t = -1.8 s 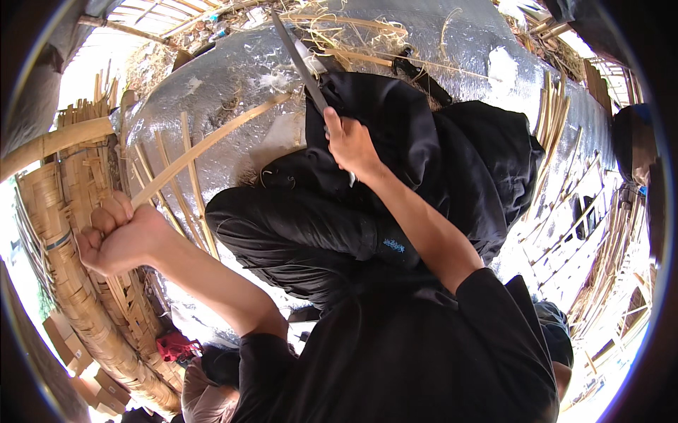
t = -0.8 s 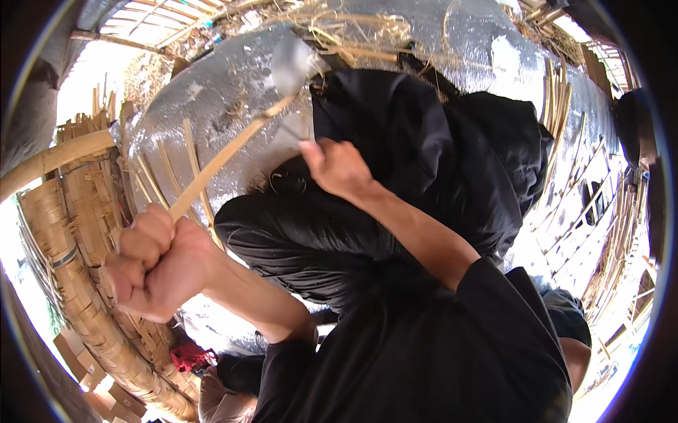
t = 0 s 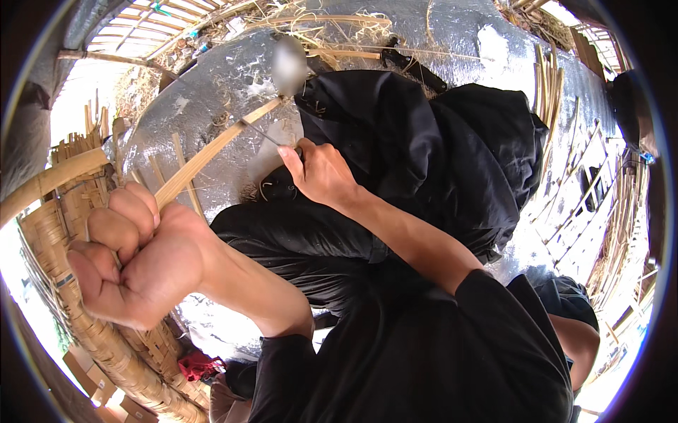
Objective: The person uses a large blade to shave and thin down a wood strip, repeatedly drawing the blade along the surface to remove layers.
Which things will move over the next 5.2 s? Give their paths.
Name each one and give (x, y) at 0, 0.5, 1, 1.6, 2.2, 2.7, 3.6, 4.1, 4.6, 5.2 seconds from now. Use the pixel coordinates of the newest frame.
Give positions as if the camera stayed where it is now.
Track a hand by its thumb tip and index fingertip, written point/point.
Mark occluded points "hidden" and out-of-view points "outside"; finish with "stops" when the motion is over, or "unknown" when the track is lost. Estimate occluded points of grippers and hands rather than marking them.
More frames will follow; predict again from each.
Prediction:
large machete blade: (260, 132) (337, 73) (434, 58) (568, 95) (471, 22) outside hidden hidden hidden hidden
long bamboo strip: (207, 154) (210, 173) (250, 193) (274, 119) (150, 90) (82, 296) (185, 111) (194, 122) (191, 122) (299, 40)
left hand: (69, 251)/(117, 275) (109, 281)/(119, 293) (144, 242)/(159, 231) (370, 154)/(386, 109) unknown
right hand: (285, 147)/(307, 160) (318, 118)/(334, 138) (340, 161)/(353, 161) (441, 107)/(445, 133) (443, 101)/(412, 131) (504, 130)/(391, 171) unknown

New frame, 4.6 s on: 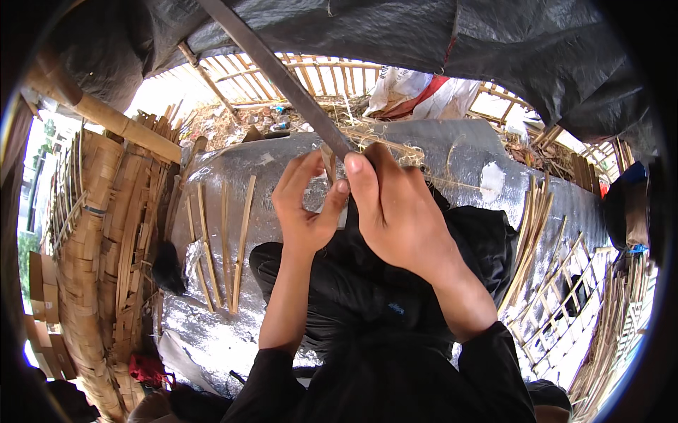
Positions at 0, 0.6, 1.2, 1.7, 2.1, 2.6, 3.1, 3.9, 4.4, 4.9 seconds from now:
large machete blade: (291, 90) (356, 69) (356, 73) outside (436, 12) (399, 39) (304, 86) (307, 67) (285, 77) (308, 92)
long bamboo strip: (329, 164) (366, 153) (376, 151) (424, 86) (421, 105) (393, 123) (351, 152) (341, 122) (319, 148) (327, 156)
left hand: (344, 180)/(323, 153) (349, 157)/(353, 172) (356, 170)/(363, 177) (389, 103)/(396, 109) (401, 127)/(406, 136) (373, 135)/(376, 142) (348, 164)/(352, 170) (350, 147)/(348, 154) (316, 125)/(302, 116) outside
right hand: (349, 165)/(367, 180) (402, 136)/(394, 167) (401, 158)/(414, 169) (488, 73)/(491, 67) (450, 101)/(464, 105) (430, 94)/(432, 124) (349, 143)/(370, 154) (341, 98)/(376, 108) (324, 117)/(345, 137) (342, 113)/(371, 139)

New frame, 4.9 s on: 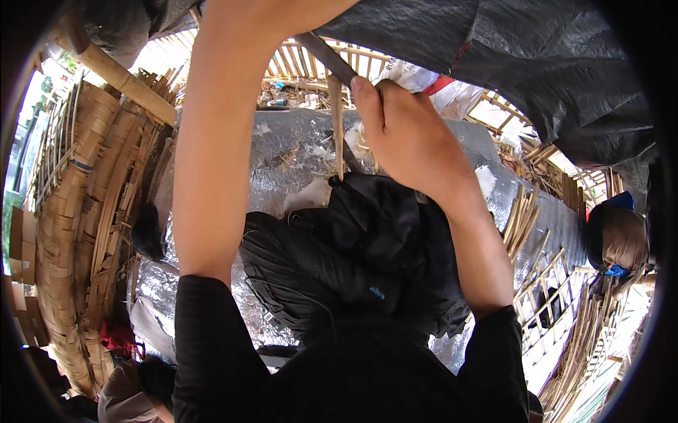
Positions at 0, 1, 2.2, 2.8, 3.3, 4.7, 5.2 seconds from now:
large machete blade: (328, 58) (328, 55) (364, 106) (354, 123) (297, 105) (311, 151) (303, 135)
long bamboo strip: (337, 122) (343, 112) (356, 119) (322, 122) (314, 146) (332, 154) (328, 150)
left hand: outside outside/(372, 12) (386, 5)/(367, 32) (277, 22)/(286, 42) (227, 88)/(255, 126) (255, 93)/(276, 124) (251, 82)/(267, 109)
right hand: (360, 82)/(380, 114) (363, 84)/(380, 112) (374, 128)/(391, 149) (369, 176)/(382, 189) (318, 180)/(324, 192) (329, 189)/(342, 200) (326, 183)/(338, 191)

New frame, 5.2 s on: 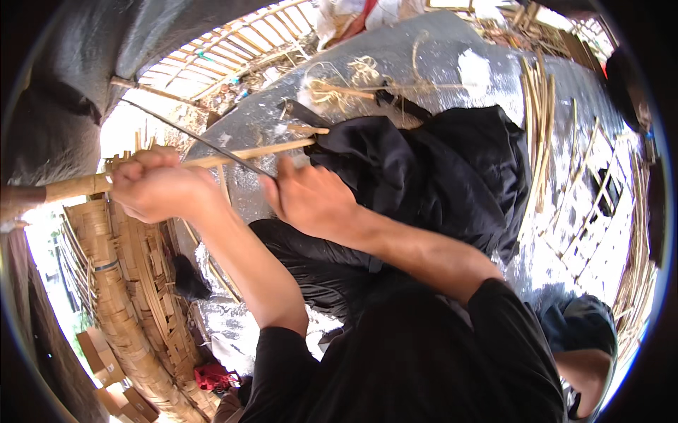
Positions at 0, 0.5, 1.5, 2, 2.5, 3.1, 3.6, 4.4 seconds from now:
large machete blade: (217, 148) (210, 110) (276, 164) (251, 181) (275, 164) (323, 146) (316, 148) (221, 195)
long bamboo strip: (233, 157) (225, 155) (252, 176) (246, 176) (238, 182) (245, 171) (226, 191) (239, 183)
left hand: (117, 167)/(144, 175) (113, 162)/(143, 183) (134, 237)/(176, 244) (126, 242)/(162, 253) (124, 239)/(152, 251) (120, 230)/(149, 241) (108, 249)/(131, 263) (125, 252)/(158, 260)
right hand: (268, 179)/(291, 176) (257, 162)/(279, 165) (299, 187)/(319, 199) (288, 194)/(306, 203) (300, 182)/(317, 187) (336, 170)/(349, 182) (345, 169)/(361, 187) (286, 215)/(307, 217)

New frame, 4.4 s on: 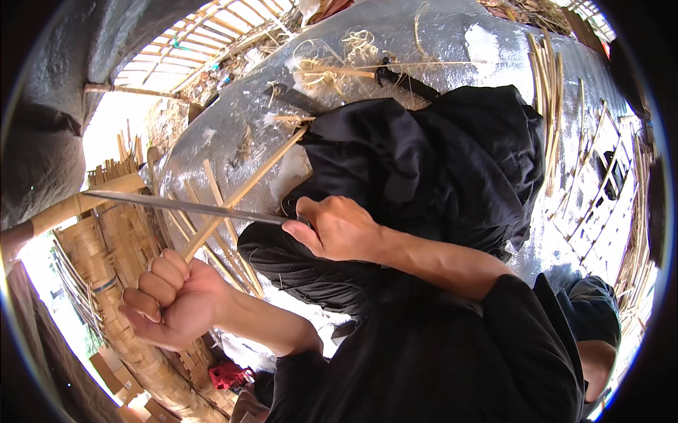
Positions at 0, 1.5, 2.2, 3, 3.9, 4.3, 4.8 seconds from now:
large machete blade: (212, 210) (215, 212) (304, 143) (342, 133) (167, 260) (290, 283) (321, 80)
long bamboo strip: (231, 201) (223, 226) (220, 223) (188, 252) (132, 347) (136, 318) (210, 182)
black cloth: (429, 159) (429, 159) (429, 159) (431, 160) (380, 243) (407, 213) (412, 191)
left hand: (118, 311)/(155, 308) (123, 321)/(153, 329) (121, 324)/(150, 333) (111, 337)/(121, 324) outside (111, 410)/(126, 405) (108, 260)/(142, 273)
right hand: (289, 226)/(312, 223) (289, 218)/(316, 217) (342, 171)/(361, 171) (373, 167)/(382, 154) (257, 320)/(270, 318) (341, 335)/(358, 321) (370, 146)/(390, 168)

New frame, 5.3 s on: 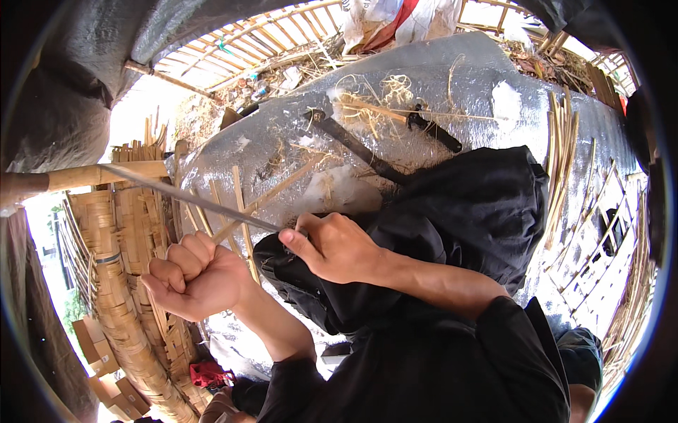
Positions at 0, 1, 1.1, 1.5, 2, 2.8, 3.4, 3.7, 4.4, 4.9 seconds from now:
large machete blade: (212, 206) (224, 194) (244, 198) (289, 176) (316, 159) (311, 160) (260, 176) (316, 171) (346, 165) (241, 189)
long bamboo strip: (252, 207) (260, 200) (256, 200) (254, 198) (247, 204) (243, 206) (247, 198) (241, 199) (238, 209) (241, 204)
black cloth: (424, 231) (424, 231) (424, 231) (424, 231) (424, 231) (424, 231) (424, 231) (424, 231) (432, 232) (443, 225)
left hand: (143, 280)/(181, 289) (144, 269)/(180, 281) (141, 264)/(178, 277) (139, 267)/(174, 279) (135, 265)/(164, 277) (136, 263)/(161, 278) (133, 254)/(157, 269) (130, 252)/(152, 267) (138, 255)/(163, 270) (135, 241)/(166, 260)
right hand: (288, 234)/(311, 240) (291, 215)/(309, 229) (296, 211)/(315, 225) (311, 201)/(330, 210) (343, 187)/(362, 203) (340, 198)/(354, 206) (319, 202)/(335, 213) (345, 196)/(356, 196) (381, 215)/(394, 199) (296, 220)/(310, 228)

